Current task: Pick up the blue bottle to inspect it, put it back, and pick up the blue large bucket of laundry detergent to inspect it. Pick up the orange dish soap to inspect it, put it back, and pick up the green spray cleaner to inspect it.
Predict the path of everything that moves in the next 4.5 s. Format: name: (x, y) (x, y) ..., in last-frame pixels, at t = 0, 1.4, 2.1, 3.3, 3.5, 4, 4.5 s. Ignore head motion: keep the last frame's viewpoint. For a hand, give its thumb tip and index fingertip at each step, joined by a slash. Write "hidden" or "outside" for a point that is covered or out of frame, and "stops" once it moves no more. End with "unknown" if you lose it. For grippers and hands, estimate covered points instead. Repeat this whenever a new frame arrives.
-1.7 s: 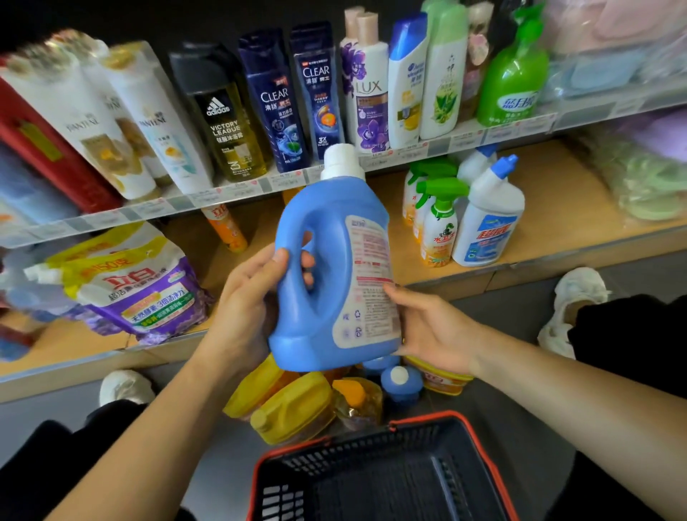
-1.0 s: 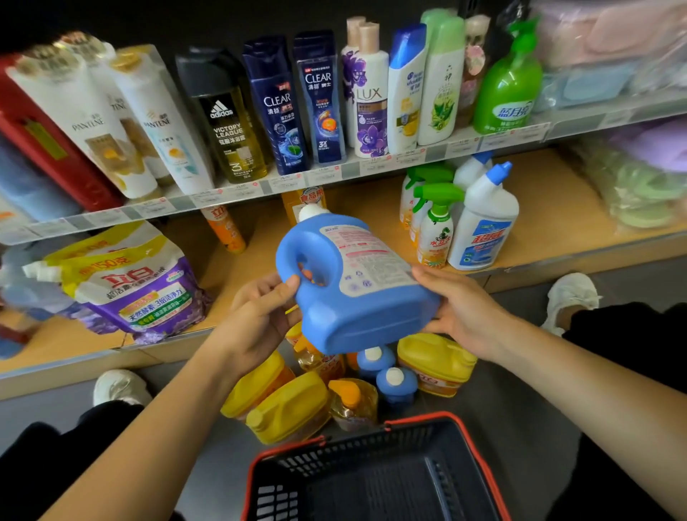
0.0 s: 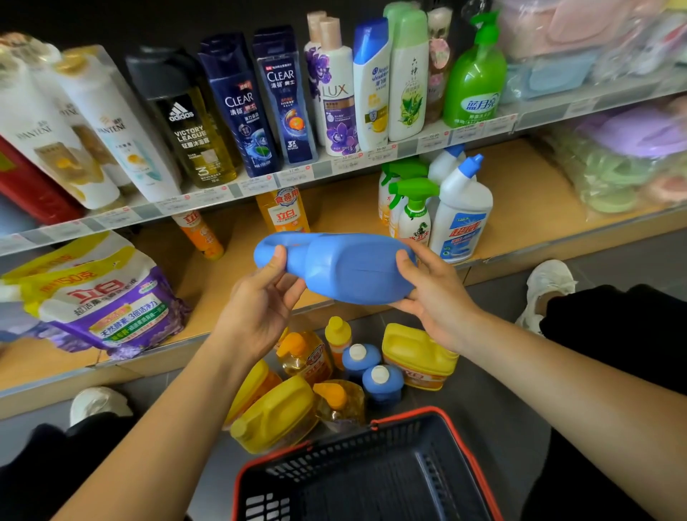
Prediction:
large blue laundry detergent jug: (338, 267) (407, 278) (397, 247) (345, 230) (344, 220) stops
orange dish soap pump bottle: (283, 211) (283, 211) (283, 211) (283, 211) (283, 211) (277, 217) (276, 251)
left hand: (281, 249)/(300, 247) (357, 250)/(357, 259) (364, 232)/(345, 212) (286, 241)/(271, 233) (288, 232)/(255, 216) (293, 226)/(266, 215) (300, 270)/(276, 243)
right hand: (397, 253)/(394, 240) (408, 287)/(427, 273) (416, 258)/(418, 245) (347, 222)/(365, 201) (350, 209)/(371, 182) (355, 210)/(368, 181) (347, 276)/(348, 247)

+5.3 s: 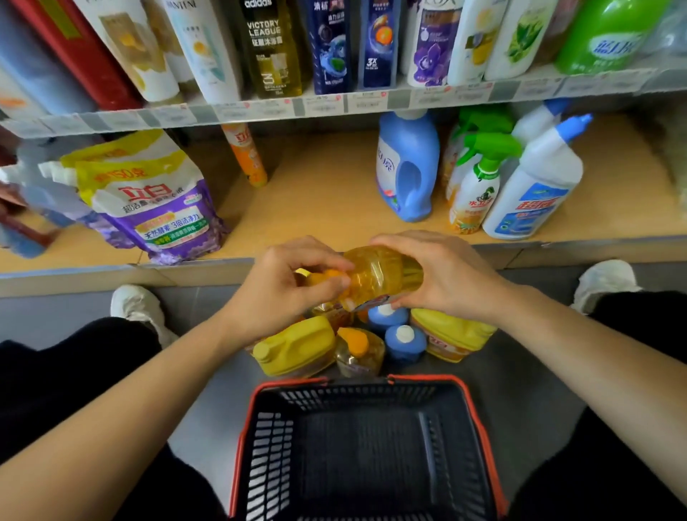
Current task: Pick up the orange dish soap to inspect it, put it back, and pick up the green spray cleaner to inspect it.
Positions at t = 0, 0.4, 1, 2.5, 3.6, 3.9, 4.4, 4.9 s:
orange dish soap pump bottle: (367, 277) (384, 262) (374, 245) (381, 269) (367, 294) (370, 284) (399, 225) (381, 216)
left hand: (348, 280)/(353, 265) (351, 277)/(362, 254) (351, 241)/(346, 220) (302, 198)/(310, 166) (326, 204)/(325, 177) (319, 204)/(327, 172) (398, 300)/(383, 268) (364, 236)/(339, 211)
right hand: (383, 307)/(370, 237) (393, 299)/(381, 227) (383, 284)/(384, 215) (392, 267)/(377, 218) (375, 271)/(356, 243) (379, 257)/(362, 232) (412, 206)/(406, 194) (421, 219)/(428, 230)

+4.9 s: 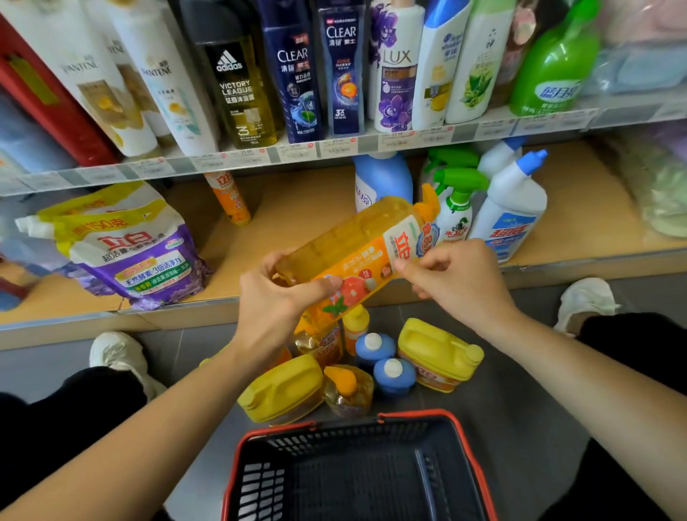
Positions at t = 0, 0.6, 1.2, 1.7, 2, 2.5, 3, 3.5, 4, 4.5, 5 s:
orange dish soap pump bottle: (354, 260) (358, 281) (365, 280) (364, 269) (367, 281) (400, 261) (370, 264) (442, 268) (473, 317) (473, 329) (474, 326)
left hand: (339, 280)/(315, 255) (360, 287)/(350, 227) (337, 278)/(344, 241) (332, 271)/(334, 238) (327, 267)/(326, 224) (384, 328)/(377, 295) (358, 259)/(358, 264) (409, 254)/(422, 266) (426, 334)/(430, 321) (426, 338)/(430, 326) (445, 202)/(420, 183)
right hand: (394, 260)/(403, 268) (366, 326)/(369, 261) (352, 310)/(366, 254) (357, 302)/(373, 248) (358, 295)/(372, 249) (398, 257)/(394, 236) (401, 310)/(402, 300) (463, 301)/(476, 309) (476, 294)/(483, 311) (491, 326)/(491, 328) (474, 334)/(473, 302)

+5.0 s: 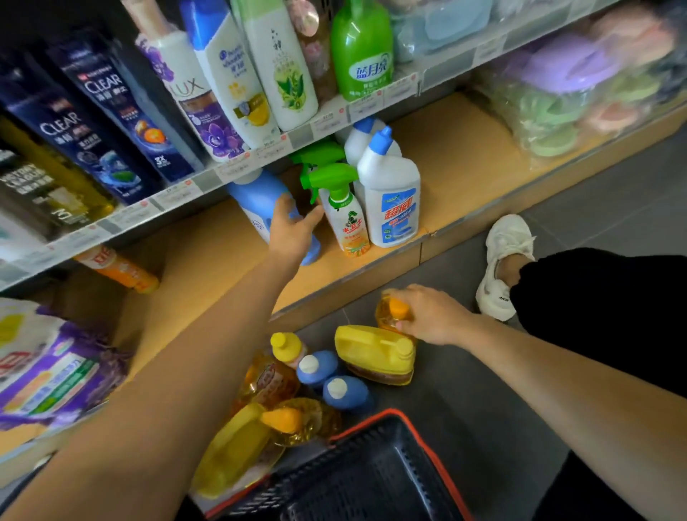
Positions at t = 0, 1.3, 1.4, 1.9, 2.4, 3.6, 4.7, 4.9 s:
spray cleaner with green trigger: (345, 215) (263, 317) (254, 331) (236, 361) (236, 360) (225, 368) (261, 357) (265, 364)
left hand: (319, 206)/(293, 195) (185, 319)/(192, 313) (182, 324)/(198, 314) (169, 333)/(178, 327) (160, 329)/(182, 322) (162, 334)/(169, 314) (187, 346)/(176, 317) (189, 348)/(180, 323)
right hand: (393, 323)/(387, 290) (245, 366)/(258, 301) (233, 382)/(243, 315) (212, 427)/(219, 346) (212, 418)/(211, 345) (209, 361)/(202, 306) (228, 346)/(208, 311) (228, 347)/(208, 311)

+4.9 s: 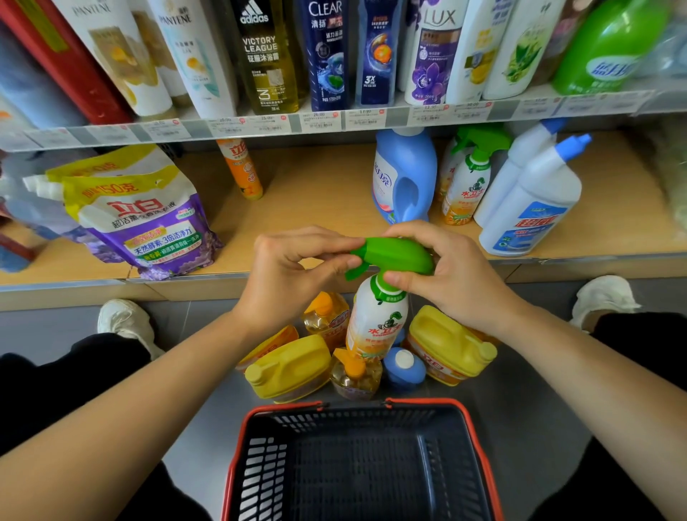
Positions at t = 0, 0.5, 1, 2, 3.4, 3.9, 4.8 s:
spray cleaner with green trigger: (379, 306) (385, 314) (385, 321) (373, 260) (391, 272) (391, 254) (199, 277)
left hand: (353, 259)/(355, 234) (346, 251)/(350, 233) (341, 251)/(354, 234) (351, 271)/(327, 224) (354, 263)/(345, 214) (364, 332)/(362, 314) (185, 269)/(162, 241)
right hand: (382, 275)/(380, 235) (389, 269)/(381, 232) (390, 271)/(379, 237) (424, 225)/(445, 177) (379, 286)/(381, 238) (398, 249)/(398, 219) (313, 316)/(305, 294)

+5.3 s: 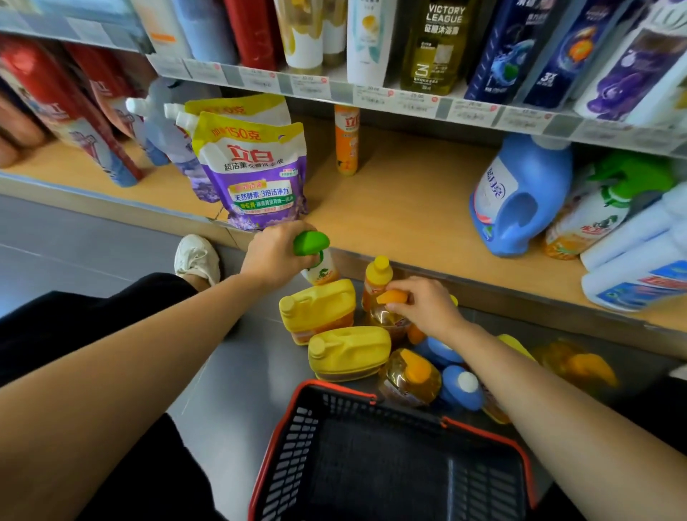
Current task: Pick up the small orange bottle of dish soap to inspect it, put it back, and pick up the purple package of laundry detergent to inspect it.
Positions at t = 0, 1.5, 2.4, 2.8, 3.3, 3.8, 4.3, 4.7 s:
spray cleaner with green trigger: (317, 261) (298, 263) stops
slim orange dish soap bottle with yellow cap: (347, 137) (347, 124) (383, 211) (418, 299) (432, 317) (426, 282) (414, 276) (432, 300)
left hand: (318, 258)/(314, 232) (329, 262)/(310, 233) (350, 266)/(328, 227) (386, 238)/(396, 227) (424, 253)/(413, 258) (414, 241)/(394, 237) (409, 243)/(388, 222) (448, 308)/(436, 251)
right hand: (386, 304)/(383, 286) (333, 158)/(356, 140) (391, 245)/(400, 213) (417, 325)/(431, 297) (434, 386)/(448, 319) (462, 342)/(462, 301) (455, 328)/(423, 324) (456, 314)/(451, 300)

